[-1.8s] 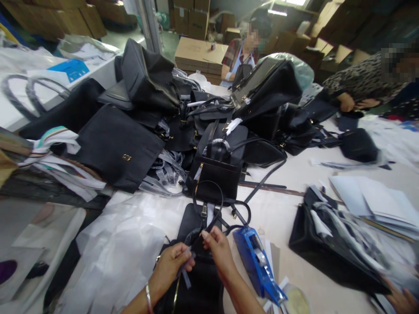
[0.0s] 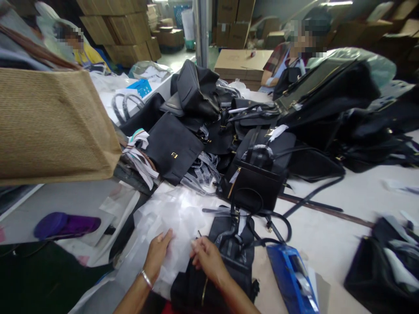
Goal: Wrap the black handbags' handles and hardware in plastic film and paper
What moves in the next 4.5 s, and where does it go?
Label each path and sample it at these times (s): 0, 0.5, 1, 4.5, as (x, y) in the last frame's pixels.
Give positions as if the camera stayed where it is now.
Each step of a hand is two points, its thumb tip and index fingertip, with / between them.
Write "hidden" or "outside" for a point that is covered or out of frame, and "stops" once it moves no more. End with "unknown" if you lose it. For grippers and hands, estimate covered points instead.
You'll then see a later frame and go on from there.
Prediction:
black backpack with gold zipper and straps: (219, 266) (227, 262) (227, 262) (244, 251)
long translucent plastic sleeve: hidden (190, 267) (198, 258) (213, 248)
left hand: (174, 231)/(175, 241) (157, 244)/(156, 232) (196, 268)/(202, 260) (217, 243)/(212, 255)
right hand: (193, 241)/(193, 249) (187, 247)/(188, 254) (201, 251)/(203, 252) (280, 218)/(274, 216)

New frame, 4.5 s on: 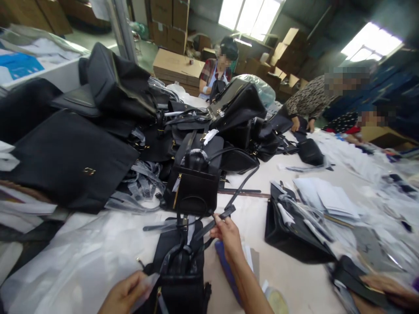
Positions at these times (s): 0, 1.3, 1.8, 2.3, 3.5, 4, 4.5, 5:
black backpack with gold zipper and straps: (180, 275) (167, 290) (167, 291) (168, 290) (167, 293) (167, 273) (170, 264) (165, 261)
long translucent plastic sleeve: (148, 286) (152, 289) (154, 290) (153, 286) (153, 281) (160, 278) (169, 258) (168, 233)
left hand: (152, 278)/(147, 295) (155, 274)/(160, 294) (156, 275)/(154, 294) (154, 274)/(156, 291) (153, 274)/(162, 275) (159, 270)/(167, 276) (165, 255)/(170, 264) (166, 222)/(171, 215)
right hand: (216, 219)/(212, 217) (192, 238)/(189, 233) (193, 242)/(190, 237) (195, 241)/(192, 237) (194, 245)/(192, 242) (167, 268)/(164, 264) (178, 248)/(171, 248) (176, 225)/(177, 231)

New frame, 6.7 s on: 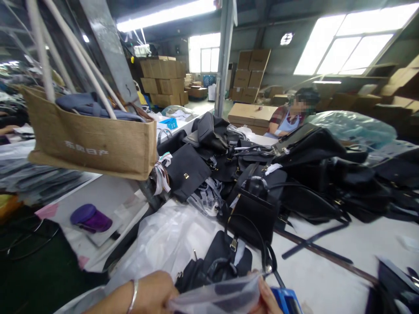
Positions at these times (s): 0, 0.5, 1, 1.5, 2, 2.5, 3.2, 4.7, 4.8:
black backpack with gold zipper and straps: (216, 269) (209, 283) (210, 295) (206, 291) (202, 300) (201, 301) (201, 298) (198, 301) (196, 301)
long translucent plastic sleeve: (216, 297) outside outside outside outside outside outside outside (160, 313)
right hand: (259, 284)/(256, 275) (215, 290)/(210, 284) (163, 306)/(163, 302) (166, 296)/(165, 297) (184, 262)/(181, 266) (170, 286)/(165, 286) (184, 270)/(181, 268) (173, 294)/(175, 288) (174, 292)/(176, 287)

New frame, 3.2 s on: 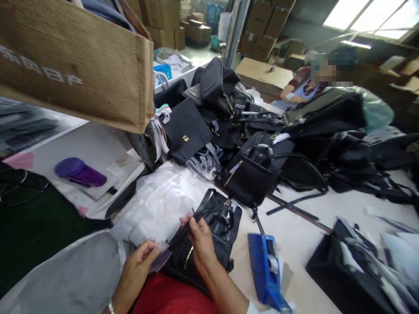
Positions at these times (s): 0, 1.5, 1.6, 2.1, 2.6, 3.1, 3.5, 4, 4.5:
long translucent plastic sleeve: (160, 259) (168, 253) (169, 252) (161, 257) (163, 263) (159, 261) (154, 258) (164, 263) (172, 259)
left hand: (164, 247)/(163, 253) (165, 247)/(167, 252) (168, 247)/(169, 252) (161, 249)/(163, 255) (159, 259)/(161, 265) (156, 255)/(157, 262) (151, 257)/(155, 259) (162, 260)/(162, 269) (168, 254)/(168, 262)
right hand: (190, 222)/(186, 220) (180, 240)/(181, 235) (182, 238)/(183, 234) (182, 234)/(178, 228) (184, 244)/(176, 237) (199, 256)/(199, 254) (185, 266)/(182, 259) (189, 261)/(187, 264) (189, 261)/(189, 261)

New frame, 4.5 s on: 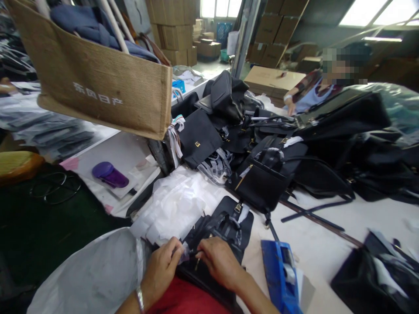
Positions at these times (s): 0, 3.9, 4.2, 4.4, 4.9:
black backpack with gold zipper and straps: (216, 249) (250, 206) (229, 239) (224, 250) (227, 244)
long translucent plastic sleeve: (185, 253) hidden (221, 229) (220, 233) (222, 229)

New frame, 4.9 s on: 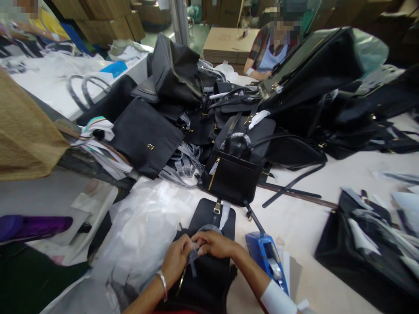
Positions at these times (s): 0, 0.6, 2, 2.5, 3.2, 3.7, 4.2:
black backpack with gold zipper and straps: (206, 262) (203, 269) (196, 271) (199, 270) (200, 269) (203, 266) (203, 264)
long translucent plastic sleeve: (193, 253) (190, 252) (149, 215) (249, 167) (268, 179) (261, 206) (255, 200)
left hand: (194, 244)/(191, 252) (191, 243)/(194, 250) (173, 243)/(173, 209) (202, 215)/(201, 197) (213, 231)/(216, 221) (222, 218)/(223, 224) (228, 221)/(228, 222)
right hand: (201, 254)/(191, 244) (195, 255)/(194, 249) (201, 244)/(201, 244) (210, 240)/(207, 238) (219, 241)/(218, 234) (220, 241)/(219, 245) (224, 241)/(221, 241)

